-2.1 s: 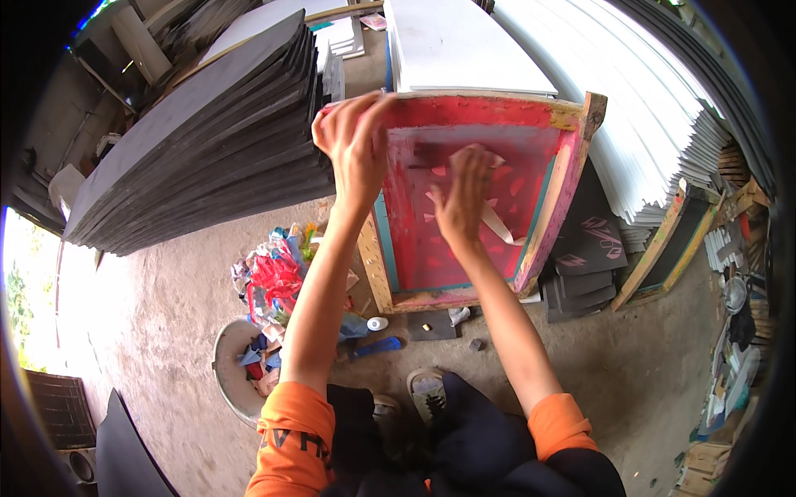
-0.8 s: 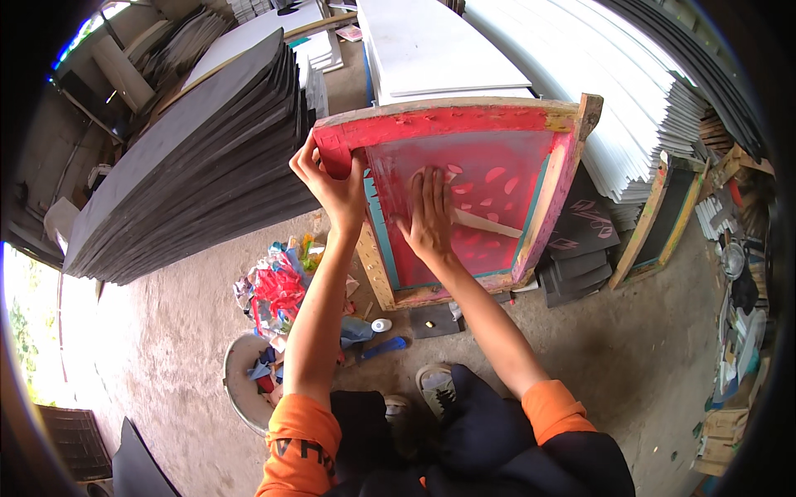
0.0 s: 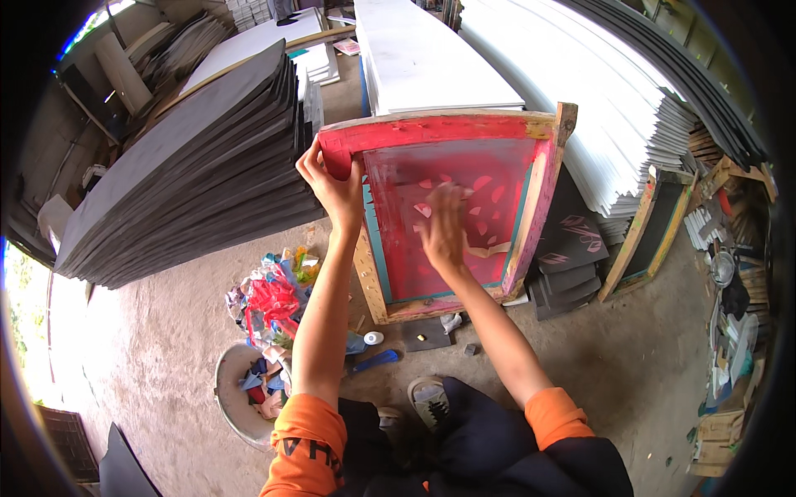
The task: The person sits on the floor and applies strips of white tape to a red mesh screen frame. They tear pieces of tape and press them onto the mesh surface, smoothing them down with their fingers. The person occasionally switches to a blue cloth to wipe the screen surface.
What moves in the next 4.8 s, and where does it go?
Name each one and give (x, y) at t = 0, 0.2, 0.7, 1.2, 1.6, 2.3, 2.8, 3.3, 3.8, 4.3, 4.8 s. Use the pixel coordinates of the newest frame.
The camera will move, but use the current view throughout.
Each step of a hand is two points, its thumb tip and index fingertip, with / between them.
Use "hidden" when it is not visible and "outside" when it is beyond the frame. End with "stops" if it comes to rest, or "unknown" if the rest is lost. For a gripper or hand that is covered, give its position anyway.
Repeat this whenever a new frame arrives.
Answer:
red-stained white cloth strip: (460, 199) (487, 187) (461, 191) (420, 262) (366, 274) (351, 321) (333, 295) (361, 313) (391, 308) (418, 326) (406, 328)
left hand: (356, 157)/(317, 137) (353, 157)/(315, 136) (359, 174)/(309, 151) (412, 245)/(394, 219) (320, 252)/(320, 255) (295, 281)/(317, 260) (311, 302)/(310, 274) (352, 287)/(352, 284) (383, 294)/(374, 283) (359, 338)/(354, 316) (381, 349)/(372, 330)
right hand: (428, 214)/(449, 187) (451, 205)/(475, 182) (468, 206)/(474, 177) (427, 252)/(414, 214) (398, 265)/(390, 253) (344, 302)/(343, 282) (343, 281)/(330, 280) (408, 270)/(396, 257) (393, 297)/(385, 285) (420, 315)/(417, 312) (407, 323)/(403, 321)

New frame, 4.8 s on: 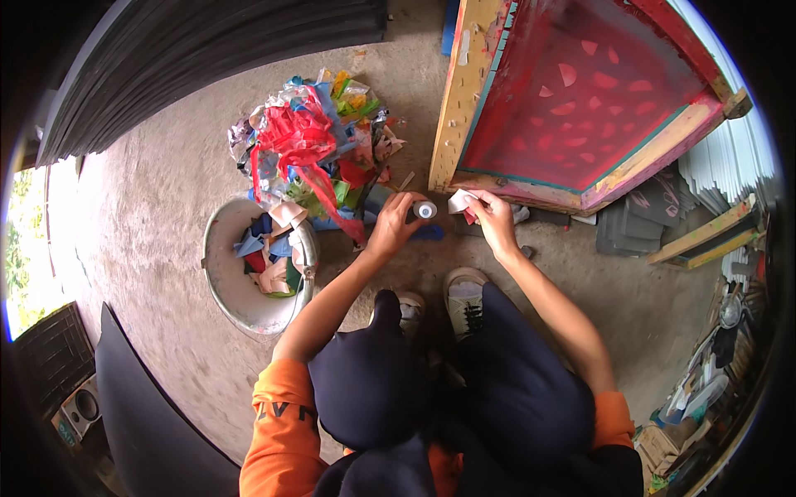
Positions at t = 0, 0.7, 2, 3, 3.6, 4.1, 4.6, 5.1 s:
red-stained white cloth strip: (464, 205) (557, 201) (543, 194) (508, 205) (492, 210) (491, 202) (599, 113) (593, 95)
small white plastic bottle: (424, 210) (504, 201) (521, 182) (502, 191) (422, 208) (441, 212) stops
left hand: (425, 222)/(422, 196) (507, 226)/(510, 178) (536, 212)/(506, 158) (495, 216)/(485, 168) (428, 218)/(426, 192) (441, 223)/(446, 196) (478, 47)/outside outside
right hand: (468, 200)/(463, 195) (580, 191)/(566, 169) (558, 164)/(550, 151) (530, 168)/(515, 159) (513, 192)/(504, 185) (506, 192)/(501, 188) (598, 111)/(600, 110) (554, 86)/(572, 62)

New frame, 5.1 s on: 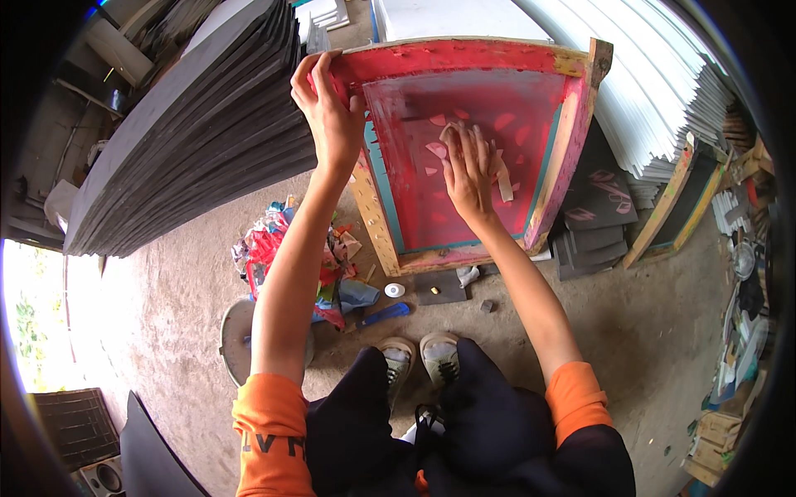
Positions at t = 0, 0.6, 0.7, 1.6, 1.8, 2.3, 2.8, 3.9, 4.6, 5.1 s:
red-stained white cloth strip: (479, 149) (472, 156) (495, 176) (449, 184) (484, 150) (494, 117) (455, 171) (458, 113) (500, 128) (451, 153)
left hand: (350, 96)/(336, 51) (350, 110)/(334, 64) (351, 111)/(335, 64) (347, 109)/(332, 61) (342, 111)/(326, 62) (343, 111)/(325, 65) (347, 110)/(329, 64) (348, 111)/(330, 67) (346, 109)/(329, 64) (343, 102)/(329, 59)
right hand: (447, 158)/(449, 132) (443, 197)/(429, 167) (449, 202)/(440, 174) (437, 207)/(444, 170) (440, 170)/(467, 134) (436, 150)/(474, 111) (407, 190)/(435, 146) (408, 147)/(442, 105) (429, 149)/(470, 113) (419, 175)/(445, 140)

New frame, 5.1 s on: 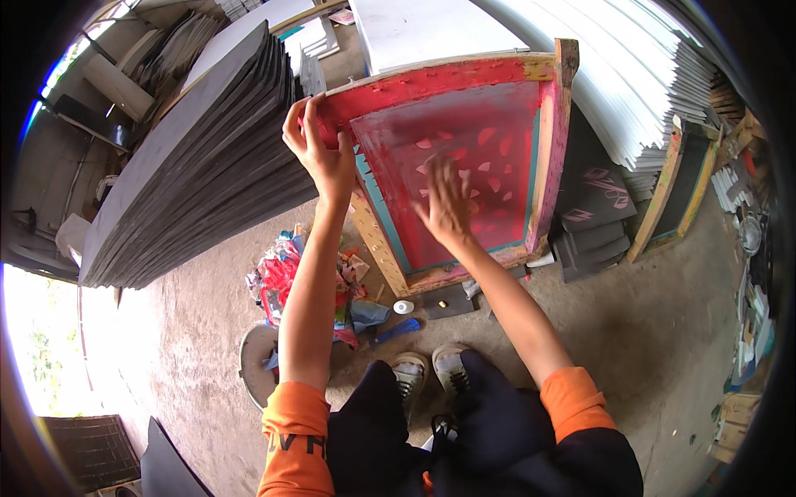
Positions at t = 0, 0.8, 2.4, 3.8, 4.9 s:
red mesh screen with wooden frame: (449, 176) (459, 179) (459, 179) (461, 189) (464, 188)
red-stained white cloth strip: (445, 171) (475, 221) (445, 204) (437, 205) (443, 178)
left hand: (338, 134)/(320, 97) (409, 195)/(388, 148) (391, 221)/(377, 201) (344, 157)/(338, 110) (342, 150)/(337, 104)
right hand: (418, 196)/(438, 160) (480, 197)/(514, 132) (444, 189)/(447, 183) (435, 195)/(429, 192) (434, 170)/(427, 162)

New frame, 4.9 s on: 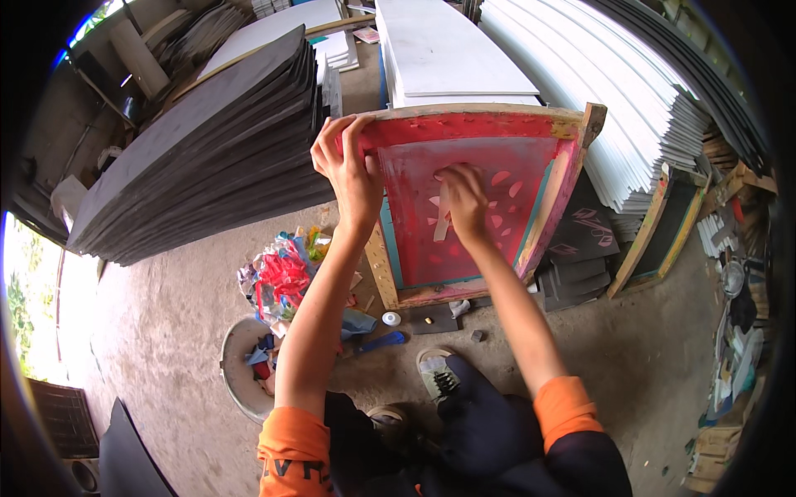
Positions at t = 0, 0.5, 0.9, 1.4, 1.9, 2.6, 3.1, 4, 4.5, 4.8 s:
red-stained white cloth strip: (445, 199) (439, 230) (454, 209) (452, 188) (434, 196) (452, 198) (432, 227) (353, 271) (309, 338) (314, 336)
left hand: (363, 159)/(368, 117) (362, 156)/(367, 115) (362, 157)/(365, 116) (364, 153)/(367, 113) (365, 150)/(368, 111) (363, 141)/(370, 104) (368, 143)/(369, 102) (359, 251)/(342, 238) (297, 311)/(298, 296) (297, 305)/(293, 286)
right hand: (438, 191)/(433, 182) (443, 225)/(435, 216) (459, 195)/(454, 188) (454, 171)/(453, 161) (441, 185)/(434, 180) (447, 191)/(444, 186) (434, 221)/(430, 217) (367, 225)/(362, 200) (312, 299)/(310, 261) (302, 314)/(299, 296)

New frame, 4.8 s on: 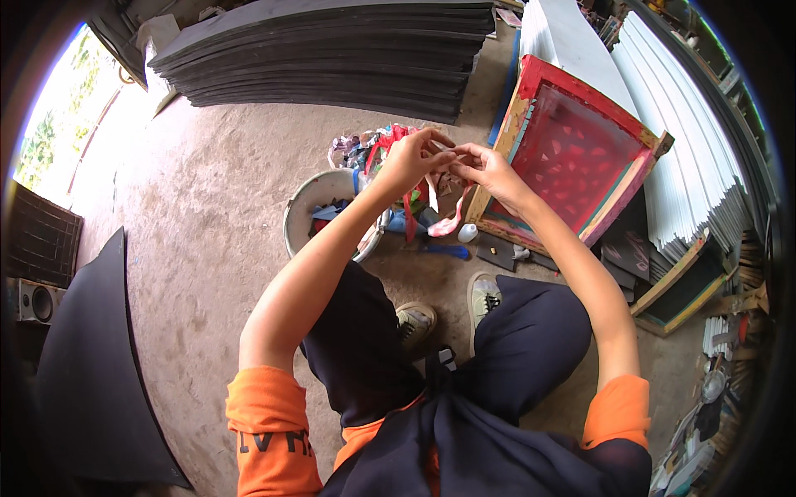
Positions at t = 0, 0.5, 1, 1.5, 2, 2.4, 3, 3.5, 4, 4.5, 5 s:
red-stained white cloth strip: (445, 193) (505, 201) (533, 213) (518, 241) (510, 244) (527, 214) (536, 226) (562, 210) (542, 218) (536, 220) (512, 246)
small white plastic bottle: (468, 232) (468, 232) (468, 232) (468, 232) (471, 235) (507, 209) (544, 205) (550, 199) (551, 199) (540, 207) (480, 233)
left hand: (453, 158)/(450, 146) (501, 178)/(507, 169) (540, 207)/(539, 195) (484, 226)/(490, 206) (472, 244)/(473, 226) (507, 223)/(512, 199) (538, 217)/(535, 199) (554, 215)/(547, 194) (555, 213)/(544, 200) (534, 217)/(535, 198) (480, 243)/(483, 226)
right hand: (453, 166)/(446, 157) (514, 179)/(510, 173) (543, 211)/(540, 206) (528, 237)/(526, 235) (513, 239)/(510, 236) (539, 203)/(536, 199) (551, 208)/(547, 203) (572, 196)/(569, 189) (565, 199)/(565, 192) (552, 209)/(545, 205) (519, 239)/(513, 237)

